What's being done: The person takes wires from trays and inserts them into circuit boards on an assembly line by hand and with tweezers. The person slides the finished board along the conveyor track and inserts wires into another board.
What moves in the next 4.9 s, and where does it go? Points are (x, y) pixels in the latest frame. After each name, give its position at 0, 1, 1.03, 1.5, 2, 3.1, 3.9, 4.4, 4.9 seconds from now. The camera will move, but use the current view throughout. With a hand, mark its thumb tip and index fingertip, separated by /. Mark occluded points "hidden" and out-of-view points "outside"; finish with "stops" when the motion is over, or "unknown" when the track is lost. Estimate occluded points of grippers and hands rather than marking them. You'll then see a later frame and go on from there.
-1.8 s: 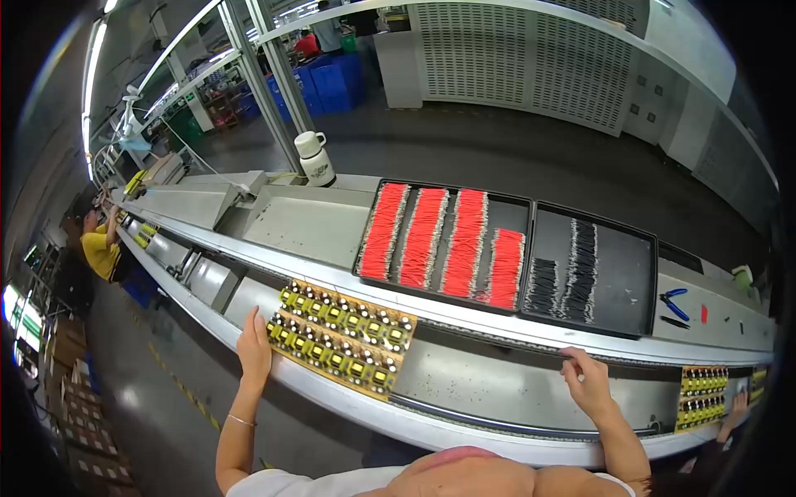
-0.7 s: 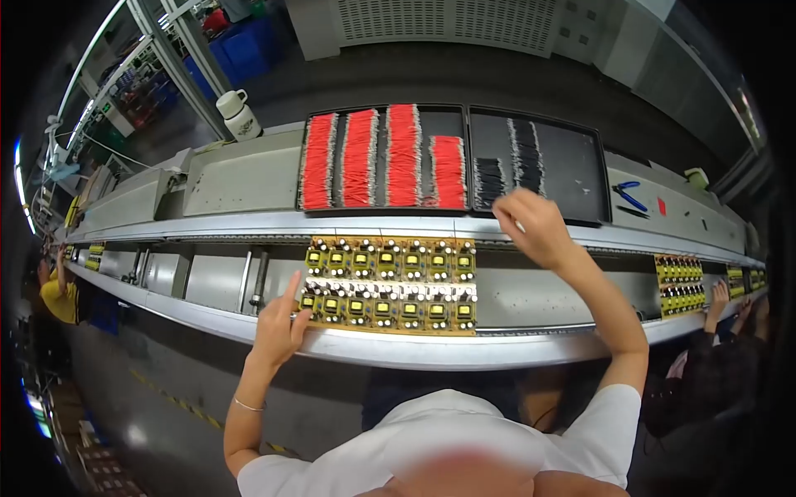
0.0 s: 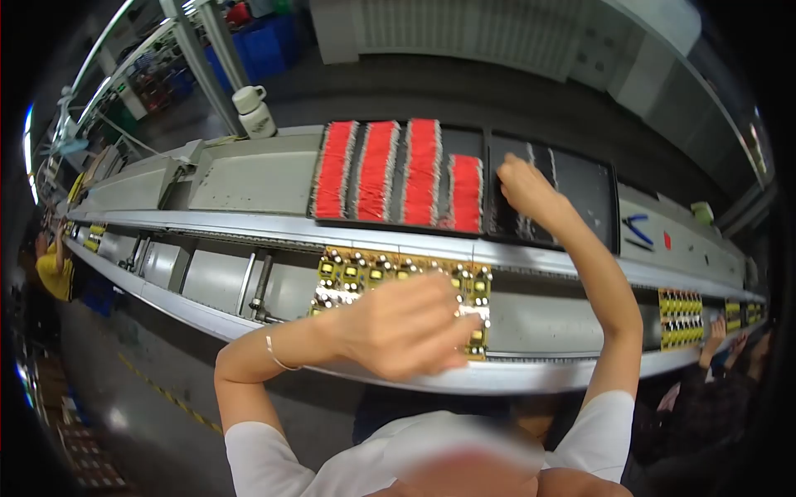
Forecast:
bunch of black wires: hidden (509, 182) (510, 181) (480, 224) (489, 268) (418, 255) (422, 298) (407, 276) (406, 275)
left hand: (468, 360)/(468, 318) (430, 276)/(427, 279) (430, 275)/(428, 277) (454, 246)/(465, 218) (481, 285)/(488, 285) (424, 277)/(431, 276) (416, 315)/(415, 318) (408, 289)/(409, 299) (404, 290)/(408, 288)
right hand: (509, 182)/(510, 183) (511, 179)/(508, 178) (511, 179)/(509, 177) (490, 232)/(482, 221) (493, 282)/(486, 268) (478, 331)/(480, 334) (441, 305)/(440, 300) (483, 259)/(482, 260) (483, 262)/(483, 262)

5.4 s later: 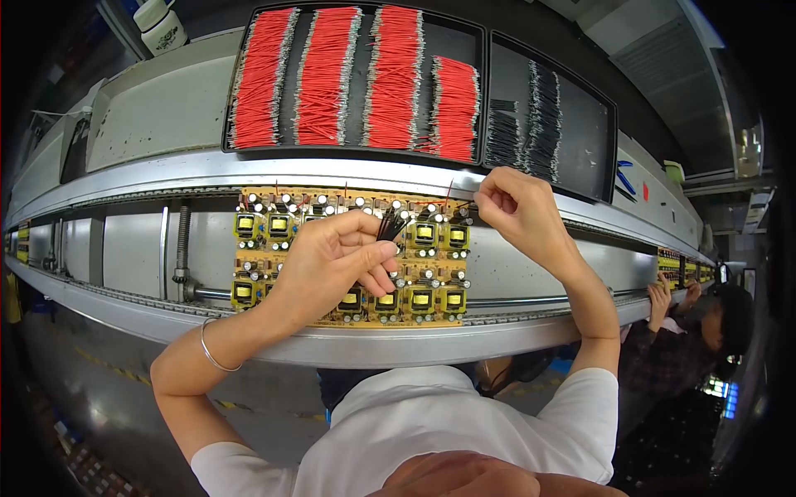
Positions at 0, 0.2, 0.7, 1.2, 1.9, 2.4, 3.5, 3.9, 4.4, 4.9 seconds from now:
bunch of black wires: (391, 227) (392, 226) (402, 242) (389, 230) (385, 227) (390, 232) (362, 212) (344, 193) (332, 176) (339, 187)
left hand: (388, 248)/(391, 247) (391, 249)/(395, 252) (402, 262)/(404, 266) (393, 253)/(389, 263) (387, 250)/(387, 249) (392, 255)/(387, 251) (371, 236)/(371, 235) (356, 214)/(359, 214) (341, 198)/(350, 198) (349, 209)/(351, 219)
right hand: (486, 201)/(487, 203) (484, 208)/(489, 211) (439, 240)/(447, 235) (479, 188)/(478, 186) (471, 199)/(473, 196) (422, 242)/(427, 234) (438, 195)/(446, 189) (425, 197)/(428, 195) (436, 185)/(438, 184) (435, 187)/(438, 185)

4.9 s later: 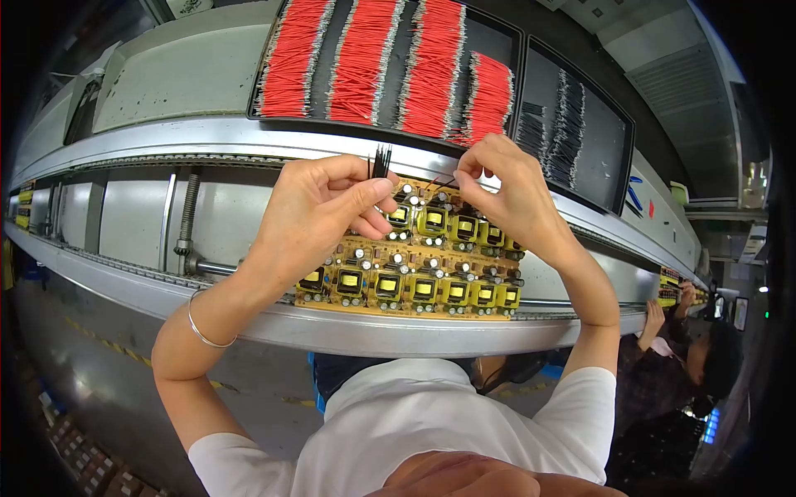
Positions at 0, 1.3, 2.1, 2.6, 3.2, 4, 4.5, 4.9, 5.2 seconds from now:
bunch of black wires: (381, 164) (325, 118) (284, 103) (317, 134) (318, 141) (305, 132) (296, 138) (279, 132) (255, 123)
black tweezers: (633, 210) (651, 183) (641, 178) (441, 215) (418, 214) (464, 220) (434, 220) (410, 212) (474, 215)
left hand: (389, 188)/(388, 199) (343, 142)/(354, 139) (300, 116)/(313, 120) (328, 154)/(334, 174) (327, 167)/(337, 175) (314, 158)/(326, 154) (311, 161)/(317, 170) (288, 160)/(306, 154) (265, 146)/(283, 140)
right hand: (468, 178)/(471, 177) (648, 180)/(648, 180) (654, 181)/(653, 175) (434, 227)/(422, 219) (430, 236)/(428, 220) (455, 226)/(458, 211) (437, 227)/(433, 215) (429, 228)/(421, 216) (460, 225)/(461, 210)

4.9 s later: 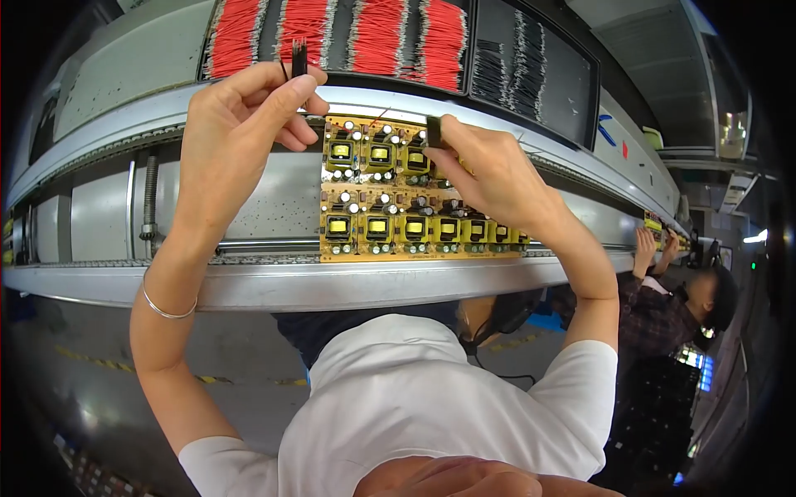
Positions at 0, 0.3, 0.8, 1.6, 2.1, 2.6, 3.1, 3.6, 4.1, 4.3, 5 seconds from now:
bunch of black wires: (298, 61) (274, 52) (263, 63) (309, 69) (397, 119) (482, 182) (443, 154) (395, 110) (399, 124) (393, 120) (413, 140)
black tweezers: (434, 134) (504, 121) (470, 143) (605, 131) (597, 117) (597, 117) (597, 117) hidden hidden hidden hidden
left hand: (312, 85)/(324, 84) (289, 70)/(301, 70) (274, 78)/(287, 77) (312, 82)/(318, 78) (401, 136)/(404, 138) (472, 197)/(473, 193) (447, 175)/(446, 180) (398, 129)/(400, 138) (400, 141)/(402, 154) (396, 140)/(398, 148) (417, 156)/(412, 182)
right hand: (445, 159)/(437, 146) (478, 148)/(479, 132) (452, 166)/(447, 154) (602, 133)/(600, 120) (605, 119)/(609, 103) (498, 187)/(493, 169) (482, 175)/(482, 163) (445, 114)/(445, 105) (442, 130)/(440, 123) (442, 133)/(440, 126) (447, 143)/(449, 132)

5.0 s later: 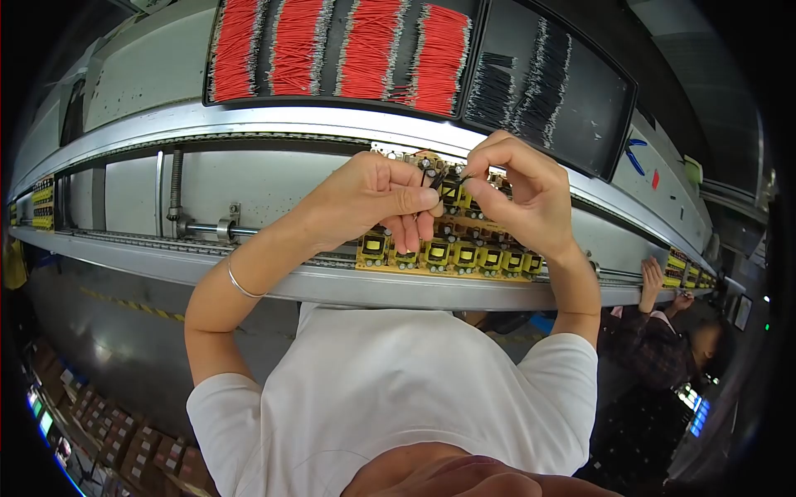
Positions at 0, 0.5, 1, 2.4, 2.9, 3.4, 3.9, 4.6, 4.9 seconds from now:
bunch of black wires: (437, 180) (410, 143) (407, 149) (401, 159) (393, 149) (387, 148) (402, 171) (373, 137) (378, 144)
left hand: (437, 199)/(429, 219) (418, 168)/(414, 192) (413, 168)/(407, 191) (403, 179)/(399, 197) (400, 172)/(400, 186) (391, 166)/(394, 168) (402, 185)/(399, 190) (379, 151)/(382, 159) (380, 161)/(386, 159)
right hand: (468, 187)/(471, 180) (501, 198)/(497, 191) (491, 203)/(487, 197) (482, 171)/(483, 162) (469, 167)/(470, 158) (461, 164)/(464, 160) (431, 175)/(437, 167) (445, 155)/(445, 151) (441, 156)/(440, 153)

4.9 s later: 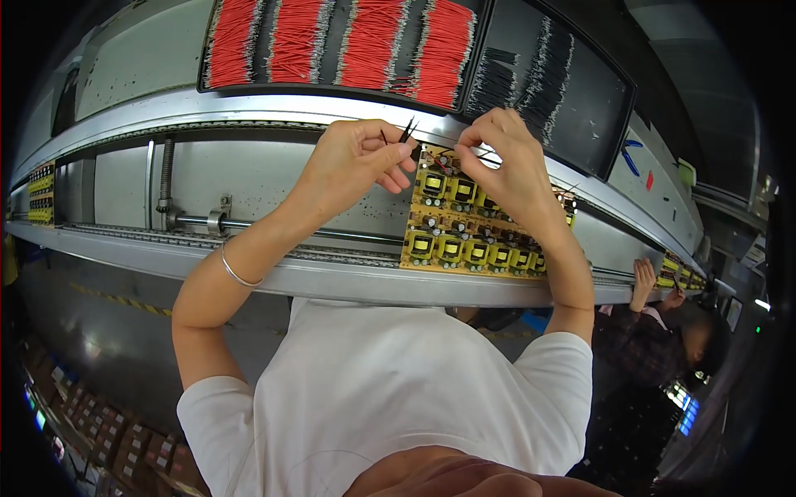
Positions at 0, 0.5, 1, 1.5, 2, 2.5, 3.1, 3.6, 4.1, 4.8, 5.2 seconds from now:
yellow circuit board panel: (491, 214) (491, 214) (491, 214) (510, 229) (483, 221) (498, 222) (489, 221) stops
bunch of black wires: (407, 133) (412, 141) (444, 156) (511, 105) hidden hidden hidden hidden hidden hidden hidden
small bunch of red wires: hidden hidden hidden hidden hidden hidden hidden (583, 123) (593, 203) (561, 226) (554, 219)
left hand: (410, 151)/(414, 149) (413, 163)/(423, 160) (424, 183)/(432, 188) (434, 211)/(428, 218) (387, 199)/(380, 208) (400, 200)/(398, 211) (565, 153)/(571, 150) (566, 135)/(571, 134) (589, 204)/(594, 198) (555, 235)/(555, 233) (549, 229)/(551, 227)
right hand: (468, 150)/(468, 147) (448, 157)/(451, 145) (443, 160)/(440, 150) (515, 118)/(516, 106) (601, 174)/(600, 166) (603, 165)/(604, 163) (613, 170)/(611, 160) (586, 242)/(586, 235) (569, 242)/(571, 237) (575, 243)/(580, 239) (563, 241)/(568, 240)

